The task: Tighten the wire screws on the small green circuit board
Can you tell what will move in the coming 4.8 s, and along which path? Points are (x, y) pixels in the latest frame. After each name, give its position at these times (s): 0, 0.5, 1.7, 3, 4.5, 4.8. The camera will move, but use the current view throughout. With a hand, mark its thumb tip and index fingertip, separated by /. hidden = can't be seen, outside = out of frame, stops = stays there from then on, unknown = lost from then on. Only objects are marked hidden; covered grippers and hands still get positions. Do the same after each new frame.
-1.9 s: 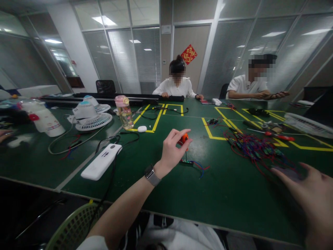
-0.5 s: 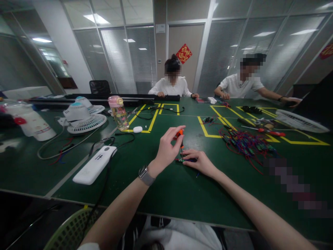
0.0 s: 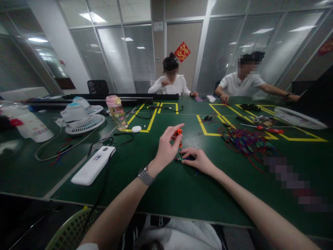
left hand: (181, 136)/(185, 126) (189, 141)/(190, 133) (183, 137)/(187, 125) (181, 134)/(185, 126) (190, 141)/(190, 130) (190, 138)/(195, 128)

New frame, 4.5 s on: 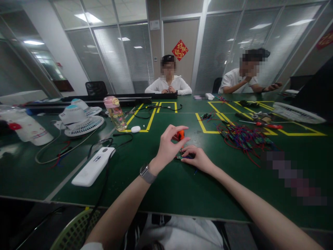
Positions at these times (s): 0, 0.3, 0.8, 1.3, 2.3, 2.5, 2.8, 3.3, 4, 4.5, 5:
left hand: (189, 139)/(189, 129) (188, 137)/(193, 126) (191, 136)/(193, 130) (178, 130)/(182, 122) (180, 133)/(183, 124) (179, 133)/(182, 122) (183, 135)/(185, 127) (179, 132)/(185, 123) (183, 135)/(184, 125) (180, 133)/(184, 123) (184, 137)/(186, 127)

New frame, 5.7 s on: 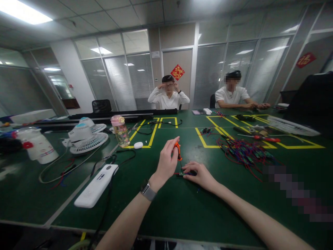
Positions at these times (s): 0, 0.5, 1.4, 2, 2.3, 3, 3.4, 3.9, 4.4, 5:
orange-handled screwdriver: (178, 151) hidden hidden (181, 152) (178, 153) (177, 152) (177, 153) (184, 155) (180, 154) (180, 153)
left hand: (177, 148)/(181, 138) (180, 148)/(179, 138) (182, 151)/(183, 139) (182, 149)/(186, 139) (183, 151)/(184, 141) (181, 150)/(181, 140) (182, 151)/(181, 141) (190, 156)/(191, 144) (186, 153)/(186, 145) (183, 151)/(185, 141)

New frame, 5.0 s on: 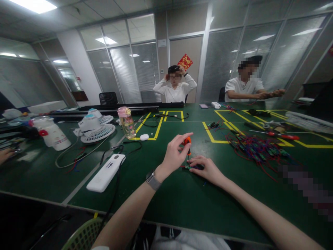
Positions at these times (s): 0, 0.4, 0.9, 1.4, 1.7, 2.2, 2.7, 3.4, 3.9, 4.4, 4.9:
left hand: (190, 144)/(194, 134) (189, 144)/(192, 134) (190, 144)/(193, 136) (192, 145)/(194, 138) (189, 143)/(192, 135) (193, 146)/(192, 139) (193, 147)/(193, 136) (191, 144)/(190, 135) (193, 145)/(195, 136) (196, 146)/(194, 135) (197, 148)/(196, 137)

